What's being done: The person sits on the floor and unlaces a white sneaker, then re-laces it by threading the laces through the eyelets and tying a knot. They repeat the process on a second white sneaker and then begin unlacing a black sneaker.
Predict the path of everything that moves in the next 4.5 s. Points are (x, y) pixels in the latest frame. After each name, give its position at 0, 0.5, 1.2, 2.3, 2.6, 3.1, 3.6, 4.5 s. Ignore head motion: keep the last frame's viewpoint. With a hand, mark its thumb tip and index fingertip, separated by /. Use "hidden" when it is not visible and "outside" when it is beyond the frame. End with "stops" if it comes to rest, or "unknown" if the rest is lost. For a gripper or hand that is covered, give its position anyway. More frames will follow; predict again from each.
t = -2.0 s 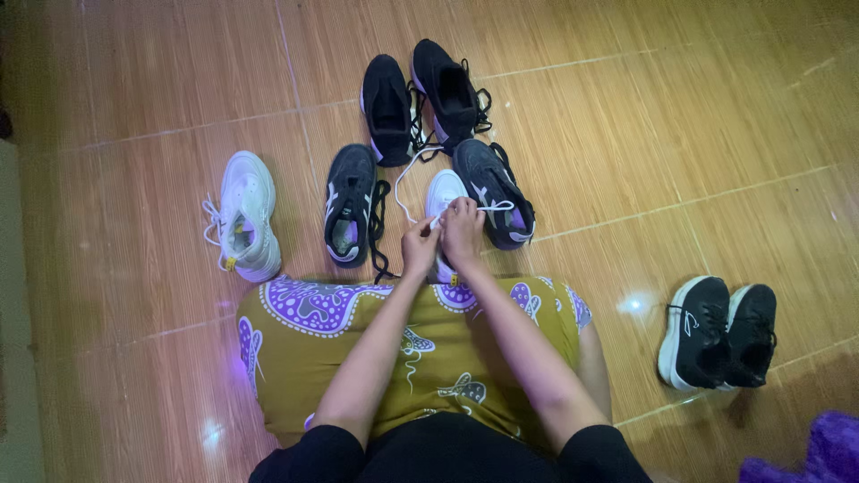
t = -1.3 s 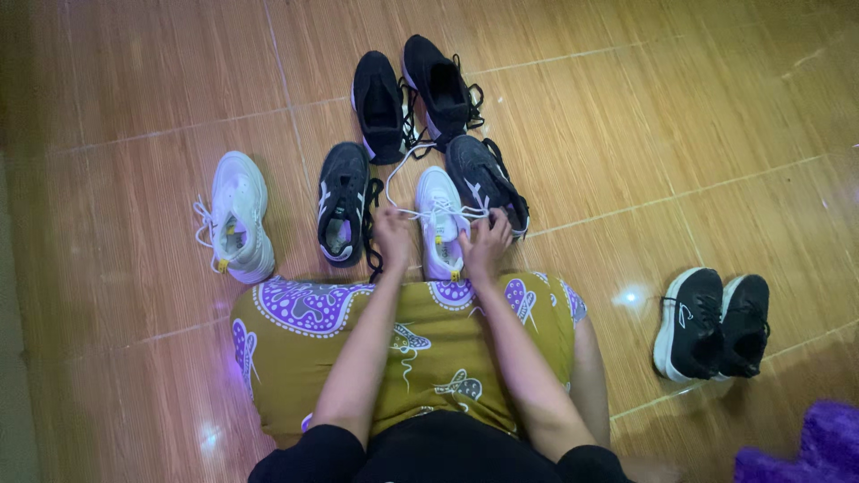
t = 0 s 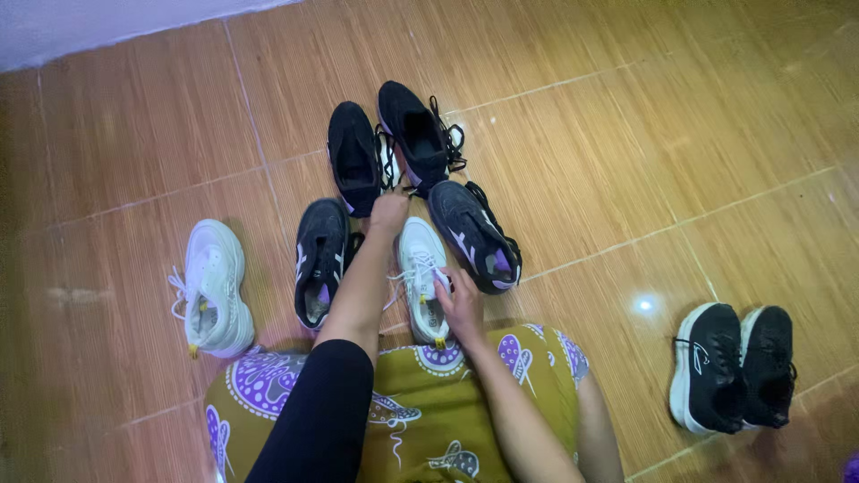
white shoelace: (415, 271) (411, 275) (384, 293) (388, 291) (387, 292) (387, 290) (437, 264) (443, 276)
left hand: (402, 205)/(401, 203) (405, 231)/(410, 225) (438, 273)/(433, 274) (441, 278)/(439, 278) (439, 276)/(436, 276) (438, 281)/(439, 277) (435, 285)/(418, 258) (414, 290)/(406, 284)
right hand: (437, 284)/(443, 272) (445, 275)/(446, 270) (457, 267)/(446, 269) (460, 266)/(447, 267) (458, 267)/(446, 267) (463, 266)/(448, 266) (462, 255)/(458, 261) (529, 225)/(538, 216)

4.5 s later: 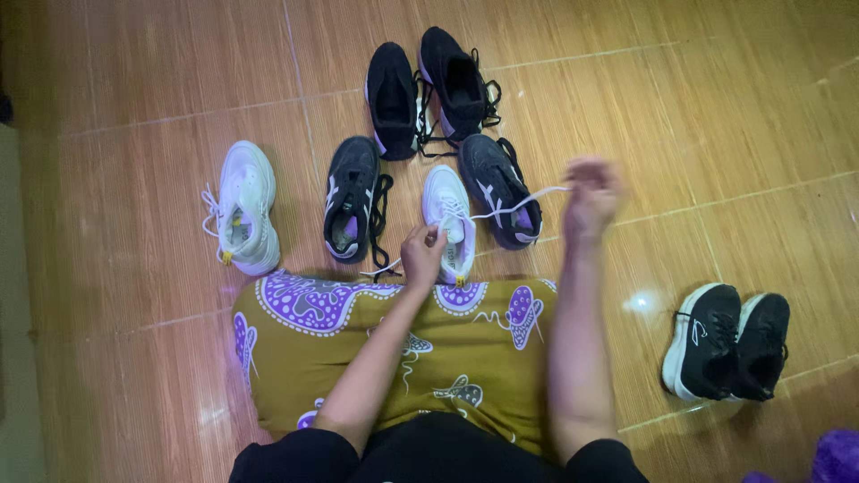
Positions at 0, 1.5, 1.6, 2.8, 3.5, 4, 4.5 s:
white shoelace: (483, 215) (451, 213) (453, 217) (438, 227) (427, 226) (439, 226) (438, 228)
left hand: (444, 237)/(436, 230) (434, 223)/(437, 227) (427, 217)/(429, 221) (434, 220)/(425, 224) (351, 174)/(364, 168) (434, 211)/(415, 212) (423, 166)/(423, 145)
right hand: (575, 172)/(584, 165) (444, 232)/(442, 225) (455, 236)/(465, 211) (470, 251)/(491, 219) (468, 247)/(479, 227) (472, 239)/(475, 227) (470, 237)/(474, 229)

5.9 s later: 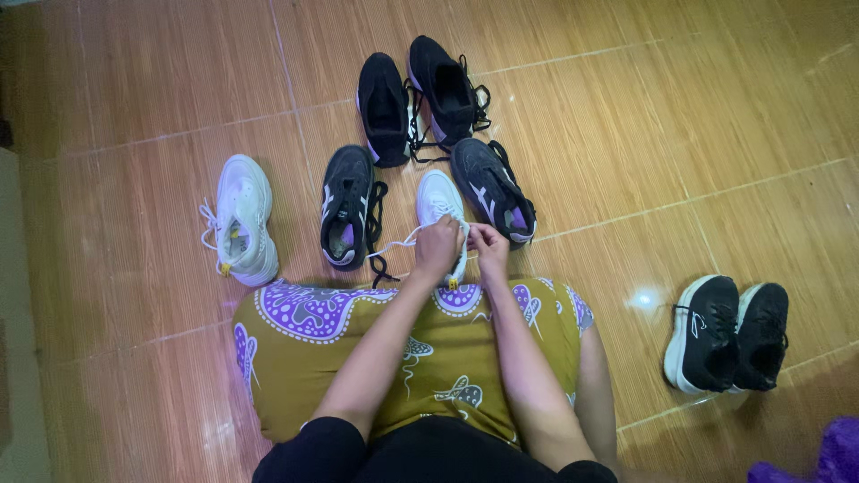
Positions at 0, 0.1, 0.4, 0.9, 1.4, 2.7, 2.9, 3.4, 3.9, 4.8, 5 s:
white shoelace: (412, 237) (413, 237) (411, 235) (415, 235) (414, 236) (415, 234) (409, 232) (414, 230) (453, 223) (447, 224) (440, 210)
left hand: (463, 231)/(455, 231) (460, 230)/(455, 230) (456, 232)/(453, 232) (461, 232)/(457, 232) (467, 229)/(463, 228) (465, 232)/(461, 230) (456, 227)/(454, 226) (457, 227)/(453, 228) (447, 240)/(428, 202) (427, 213)/(411, 215) (451, 182)/(439, 191)
right hand: (473, 228)/(467, 225) (472, 228)/(466, 224) (469, 230)/(465, 225) (477, 227)/(472, 226) (477, 228)/(474, 226) (476, 226)/(471, 223) (473, 226)/(469, 224) (469, 227)/(469, 223) (476, 223)/(475, 225) (509, 194)/(512, 181) (455, 218)/(461, 187)

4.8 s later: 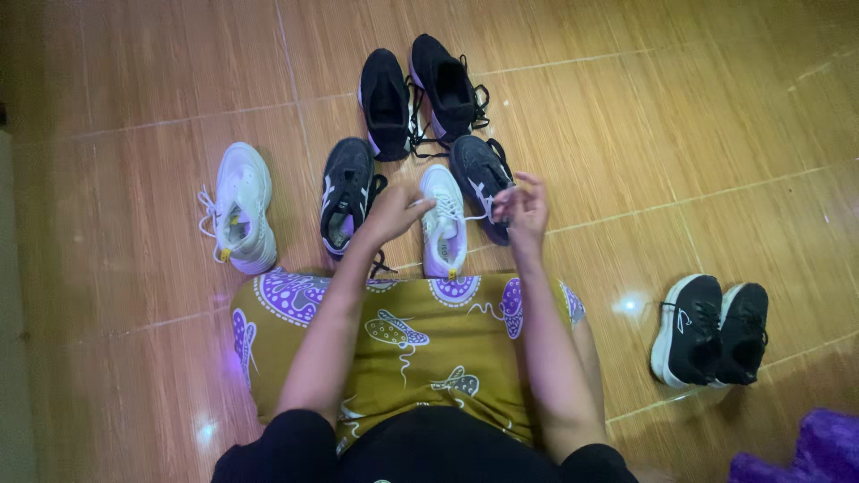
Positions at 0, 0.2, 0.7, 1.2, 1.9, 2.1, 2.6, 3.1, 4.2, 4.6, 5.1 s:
white shoelace: (454, 215) (446, 201) (464, 185) (463, 197) (442, 215) (449, 213) (451, 215) (451, 206) (450, 202) (449, 205) (443, 207)
left hand: (434, 203)/(418, 205) (460, 172)/(447, 182) (464, 185)/(462, 164) (455, 214)/(458, 183) (386, 212)/(384, 196) (440, 227)/(430, 212) (445, 230)/(435, 225) (445, 197)/(448, 198) (441, 213)/(447, 203) (448, 216)/(441, 212) (445, 215)/(440, 211)
right hand: (515, 186)/(518, 174) (462, 208)/(468, 179) (474, 187)/(476, 180) (470, 190)/(461, 195) (506, 212)/(520, 195) (471, 223)/(473, 198) (472, 223)/(473, 219) (466, 201)/(461, 200) (454, 208)/(453, 200) (457, 201)/(456, 195) (457, 212)/(449, 204)

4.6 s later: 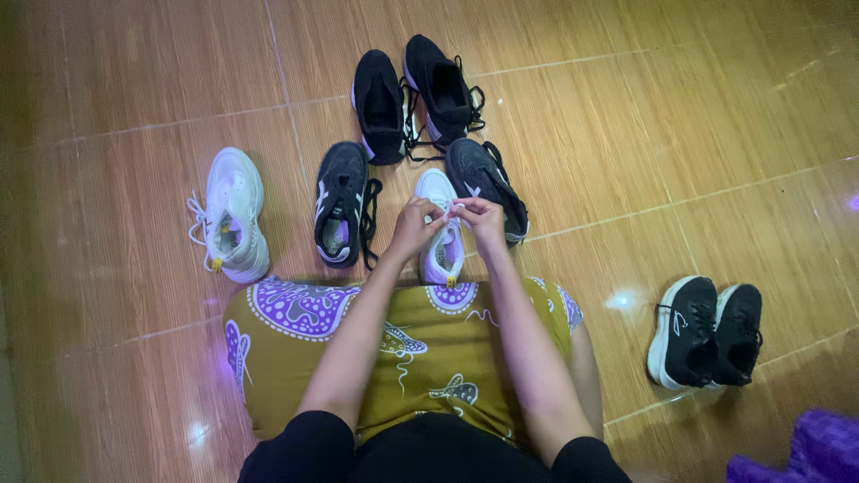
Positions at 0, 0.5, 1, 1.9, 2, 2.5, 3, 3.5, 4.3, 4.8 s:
white sneaker with yellow heel tab: (440, 228) (440, 228) (440, 228) (439, 226) (438, 229) (443, 229) (440, 228) (455, 221) (463, 214) (463, 214)
white sneaker with yellow heel tab: (236, 216) (236, 216) (236, 216) (236, 216) (236, 216) (236, 216) (236, 216) (236, 216) (227, 196) (422, 205)
white shoelace: (447, 213) (441, 216) (441, 217) (447, 213) (445, 214) (445, 214) (445, 214) (468, 203) stops
left hand: (445, 223)/(438, 219) (441, 222)/(437, 218) (444, 231)/(433, 221) (435, 249)/(415, 230) (440, 252)/(405, 219) (436, 234)/(438, 207) (431, 225)/(432, 207) (341, 217)/(329, 195) (203, 211)/(196, 199) (407, 220)/(399, 212)
right hand: (453, 208)/(452, 201) (454, 219)/(446, 211) (444, 212)/(441, 213) (471, 204)/(466, 197) (481, 215)/(478, 205) (460, 238)/(461, 219) (456, 221)/(453, 207) (481, 216)/(481, 199) (518, 230)/(519, 218) (435, 233)/(437, 195)

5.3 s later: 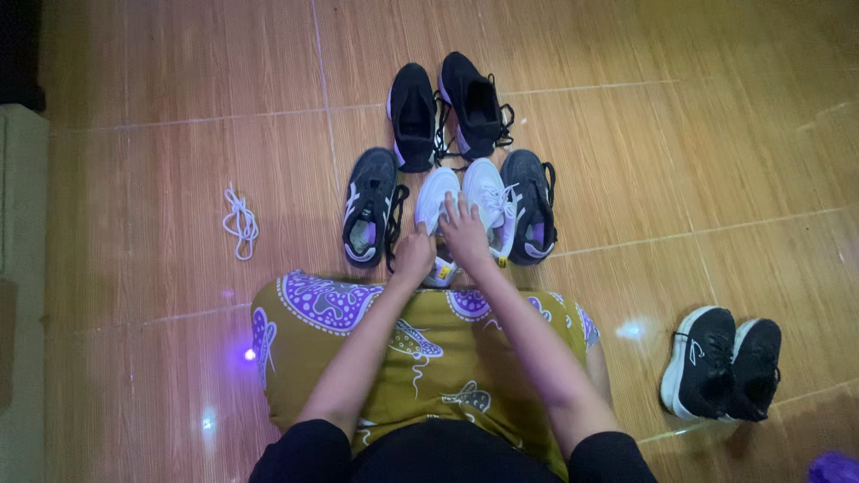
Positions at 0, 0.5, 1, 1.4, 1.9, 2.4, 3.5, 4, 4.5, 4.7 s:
white shoelace: (240, 221) (240, 221) (242, 214) (273, 193) (458, 178) (424, 196) (536, 162) (475, 236) (544, 111) (532, 147)
left hand: (431, 238)/(421, 232) (434, 238)/(422, 223) (257, 242)/(239, 218) (280, 186)/(276, 177) (402, 172)/(407, 160) (210, 141)/(211, 117) (384, 19)/outside (174, 174)/(168, 158) (532, 126)/(516, 76) (517, 169)/(507, 126)
right hand: (448, 234)/(446, 220) (460, 234)/(462, 215) (452, 243)/(445, 230) (445, 241)/(442, 225) (510, 162)/(507, 162) (616, 177)/(617, 161) outside (788, 262)/(763, 256) (533, 131)/(528, 121) (527, 143)/(524, 135)

